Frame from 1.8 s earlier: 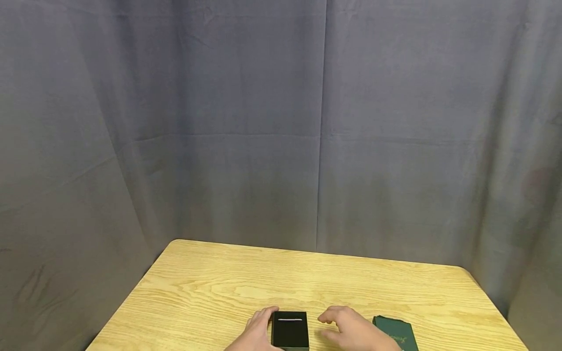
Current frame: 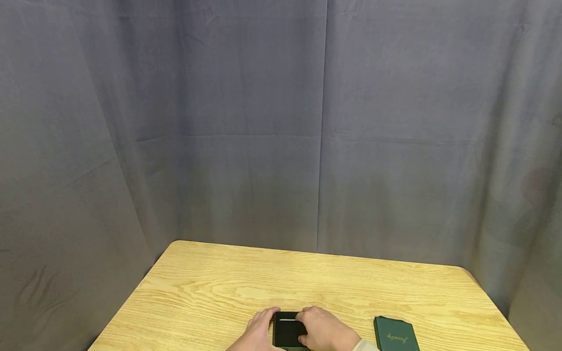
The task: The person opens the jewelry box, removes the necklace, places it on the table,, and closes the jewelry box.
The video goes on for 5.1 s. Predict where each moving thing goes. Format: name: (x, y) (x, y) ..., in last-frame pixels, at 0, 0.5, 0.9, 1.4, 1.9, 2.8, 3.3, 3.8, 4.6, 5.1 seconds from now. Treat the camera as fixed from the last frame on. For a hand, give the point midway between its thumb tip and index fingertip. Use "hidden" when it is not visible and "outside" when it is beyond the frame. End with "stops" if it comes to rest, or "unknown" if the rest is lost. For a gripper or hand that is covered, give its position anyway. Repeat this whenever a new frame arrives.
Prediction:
black square foam insert: (291, 331) (290, 331) (290, 329) (291, 330) (291, 330) (291, 330) (292, 326) (293, 322) (298, 307) (299, 309)
thin silver chain necklace: (289, 320) (288, 319) (289, 317) (290, 316) (292, 318) (291, 319) (292, 315) (293, 308) (298, 294) (299, 295)
right hand: (297, 323) (296, 322) (295, 316) (297, 312) (297, 311) (296, 311) (297, 305) (299, 299) (304, 285) (304, 286)

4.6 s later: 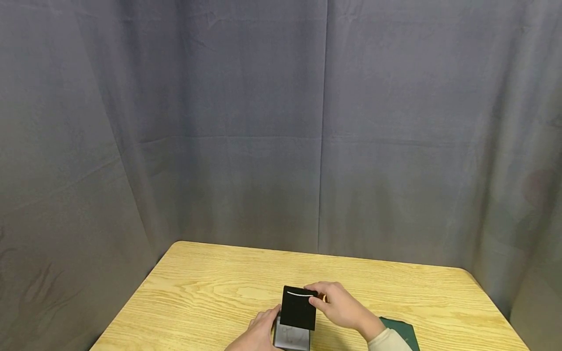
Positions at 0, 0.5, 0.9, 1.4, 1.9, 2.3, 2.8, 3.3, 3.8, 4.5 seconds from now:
black square foam insert: (299, 308) (299, 309) (300, 311) (300, 314) (297, 315) (298, 316) (299, 316) (298, 315) (300, 318) (302, 321)
thin silver chain necklace: (299, 294) (299, 296) (300, 298) (299, 301) (296, 301) (297, 299) (298, 298) (300, 296) (305, 293) (314, 282)
right hand: (305, 286) (305, 287) (305, 289) (304, 292) (303, 293) (304, 293) (307, 293) (311, 288) (313, 286) (319, 273)

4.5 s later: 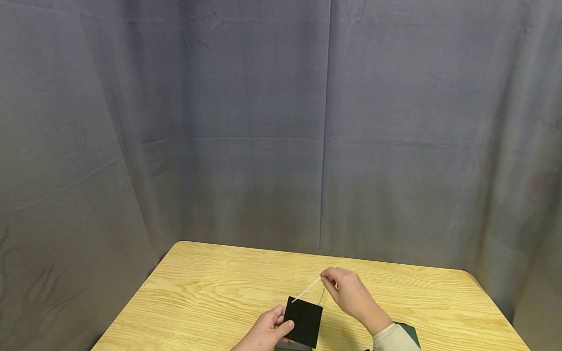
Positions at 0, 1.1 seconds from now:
thin silver chain necklace: (315, 283) (328, 266)
right hand: (320, 274) (332, 255)

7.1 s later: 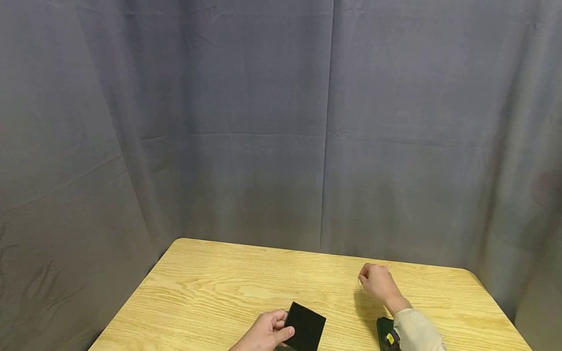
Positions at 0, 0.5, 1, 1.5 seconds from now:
thin silver chain necklace: (360, 283) (353, 289) (371, 279) (370, 281)
right hand: (357, 272) (348, 279) (344, 287) (341, 294)

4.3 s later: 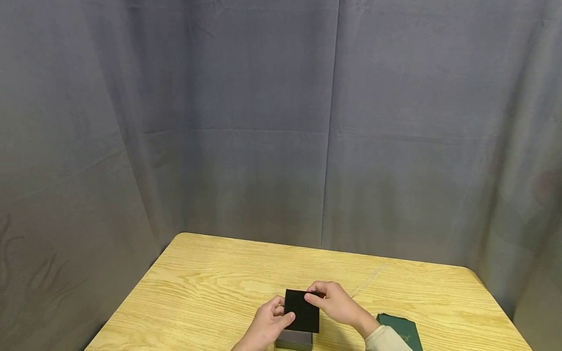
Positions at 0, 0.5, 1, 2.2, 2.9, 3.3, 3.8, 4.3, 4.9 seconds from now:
black square foam insert: (302, 311) (305, 312) (304, 312) (298, 315) (296, 321) stops
left hand: (294, 301) (290, 299) (290, 311) stops
right hand: (304, 290) (306, 290) (304, 291) (299, 293) (298, 300) (298, 300) (299, 302) (298, 307) (298, 308)

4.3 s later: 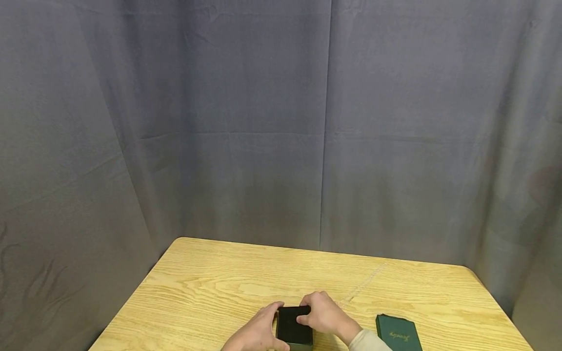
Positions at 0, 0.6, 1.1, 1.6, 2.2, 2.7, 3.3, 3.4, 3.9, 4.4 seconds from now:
right hand: (297, 309) (298, 310) (298, 310) (299, 310) (295, 313) (292, 316) (290, 321) (290, 321) (290, 316) (302, 305)

